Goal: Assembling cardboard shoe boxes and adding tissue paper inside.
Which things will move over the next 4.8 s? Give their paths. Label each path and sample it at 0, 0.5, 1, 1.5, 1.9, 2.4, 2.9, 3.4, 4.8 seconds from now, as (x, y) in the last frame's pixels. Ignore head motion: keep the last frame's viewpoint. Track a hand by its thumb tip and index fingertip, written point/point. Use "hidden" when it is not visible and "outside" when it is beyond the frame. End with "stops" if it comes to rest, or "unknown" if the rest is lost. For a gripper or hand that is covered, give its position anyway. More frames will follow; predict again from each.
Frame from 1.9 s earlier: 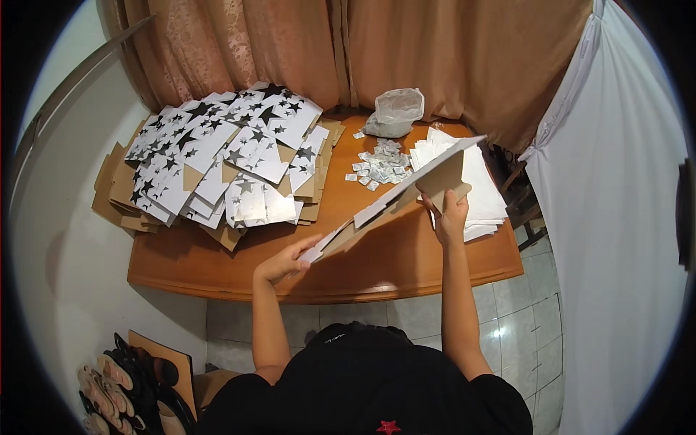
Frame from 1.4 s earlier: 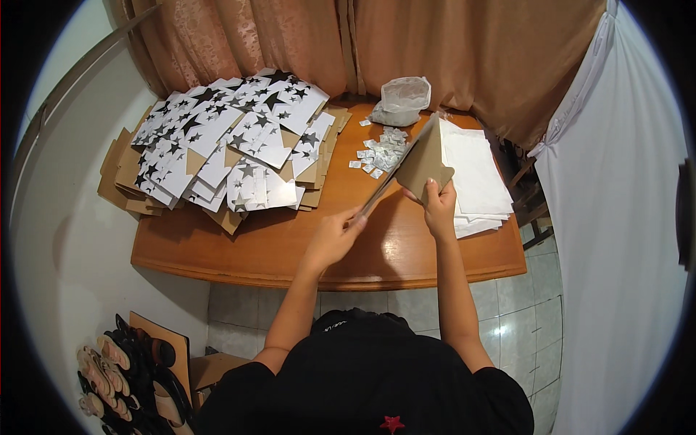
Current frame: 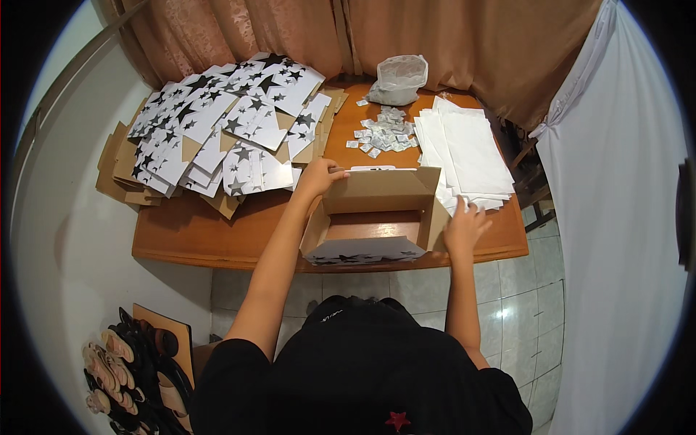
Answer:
star-patterned cardboard shoe box: (375, 215) (379, 218) (374, 222) (364, 225) (366, 225) (366, 232) (363, 234) (360, 231) (371, 224)
left hand: (347, 176)/(338, 172) (333, 223)/(331, 220) (330, 247)/(311, 213) (306, 228)/(307, 206) (337, 254)/(320, 216) (343, 285)/(316, 217) (340, 277)/(317, 217) (323, 244)/(316, 222) (347, 229)/(323, 209)
right hand: (450, 221)/(460, 200) (429, 214)/(444, 202) (427, 216)/(443, 188) (420, 231)/(413, 207) (416, 238)/(427, 204) (436, 219)/(430, 215) (393, 241)/(412, 204) (389, 230)/(419, 201) (402, 230)/(424, 204)

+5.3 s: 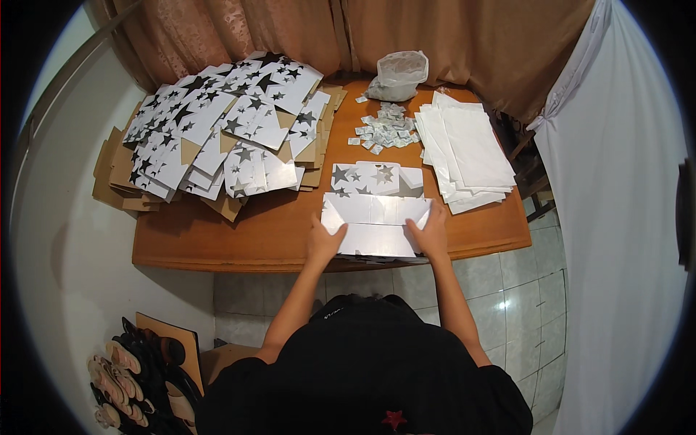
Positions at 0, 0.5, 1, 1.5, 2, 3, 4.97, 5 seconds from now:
star-patterned cardboard shoe box: (377, 220) (374, 187) (367, 179) (379, 185) (372, 178) (335, 158) stops
white tissue paper sheet: (478, 145) (478, 145) (478, 145) (478, 145) (478, 145) (478, 147) (376, 175) (377, 174)
left hand: (344, 228)/(320, 214) (337, 212)/(313, 182) (397, 231)/(404, 213) (376, 208)/(373, 190) (340, 193)/(338, 167) (447, 177)/(456, 167) (343, 213)/(334, 200) (344, 210)/(333, 197)
right hand: (410, 222)/(434, 200) (426, 194)/(445, 185) (433, 186)/(421, 191) (421, 196)/(419, 200) (406, 189)/(414, 169) (461, 184)/(461, 183) (397, 178)/(397, 169) (403, 172)/(403, 163)

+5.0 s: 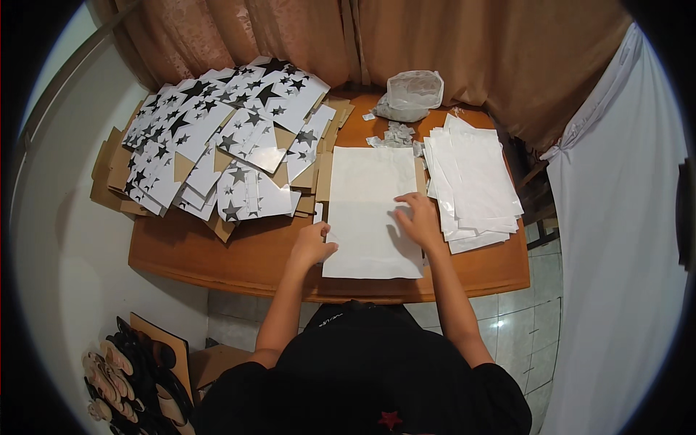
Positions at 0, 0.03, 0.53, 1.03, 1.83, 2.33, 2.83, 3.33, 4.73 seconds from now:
star-patterned cardboard shoe box: (324, 196) (324, 196) (324, 196) (324, 196) (324, 196) (324, 196) (324, 196) (372, 218) (369, 210)
white tissue paper sheet: (373, 213) (374, 213) (369, 214) (367, 220) (374, 213) (369, 210) (366, 217) (363, 217) (364, 235)
small silica gel packet: hidden hidden hidden (417, 163) (390, 199) (374, 230) (372, 240) hidden hidden
left hand: (337, 245)/(328, 229) (337, 243)/(327, 227) (418, 203)/(416, 176) (422, 204)/(403, 176) (376, 231)/(370, 209) (379, 278)/(368, 253) (380, 259)/(366, 258) (374, 257)/(376, 240) (324, 204)/(309, 198)
right hand: (396, 213)/(397, 203) (404, 208)/(405, 197) (424, 176)/(425, 168) (421, 168)/(421, 168) (394, 199)/(389, 190) (377, 233)/(374, 225) (384, 241)/(387, 228) (398, 190)/(399, 176) (435, 173)/(427, 175)

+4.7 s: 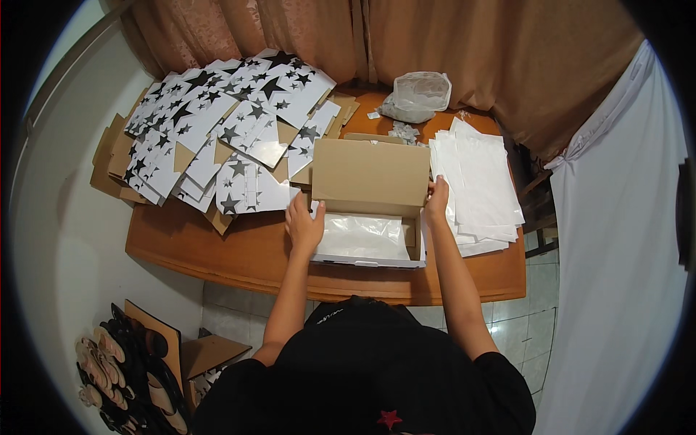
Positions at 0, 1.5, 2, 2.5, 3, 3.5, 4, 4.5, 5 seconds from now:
star-patterned cardboard shoe box: (368, 212) (369, 217) (370, 215) (370, 215) (370, 214) (370, 214) (371, 215) (362, 217) (360, 245)
left hand: (323, 203)/(309, 195) (355, 253)/(351, 237) (350, 258)/(357, 246) (349, 255)/(357, 247) (350, 238)/(355, 231) (361, 244)/(355, 234) (362, 240)/(359, 231) (359, 242)/(358, 235) (363, 292)/(344, 279)
right hand: (437, 178)/(429, 179) (394, 245)/(408, 226) (391, 246)/(398, 230) (387, 250)/(396, 232) (380, 247)/(381, 235) (370, 245)/(378, 238) (371, 241)/(377, 237) (401, 206)/(409, 201) (395, 263)/(392, 241)

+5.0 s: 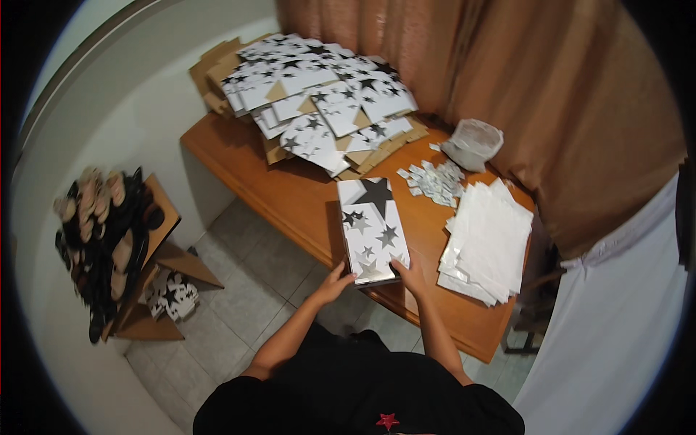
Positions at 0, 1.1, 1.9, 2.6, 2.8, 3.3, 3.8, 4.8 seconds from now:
star-patterned cardboard shoe box: (372, 231) (82, 374) hidden hidden hidden hidden hidden hidden
left hand: (351, 271)/(342, 256) (113, 418)/(106, 403) unknown
right hand: (391, 262)/(399, 246) (121, 395)/(95, 369) unknown

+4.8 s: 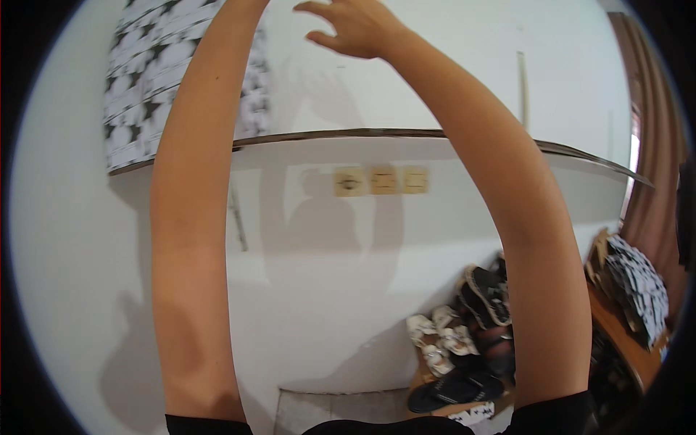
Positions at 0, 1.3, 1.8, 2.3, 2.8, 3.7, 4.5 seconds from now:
left hand: outside (648, 345)/(647, 346) (651, 344)/(646, 341) (645, 331)/(649, 318) (668, 287)/(666, 288) (655, 328)/(653, 333) (648, 353)/(651, 346)
right hand: (312, 35)/(305, 4) (641, 360)/(640, 357) unknown

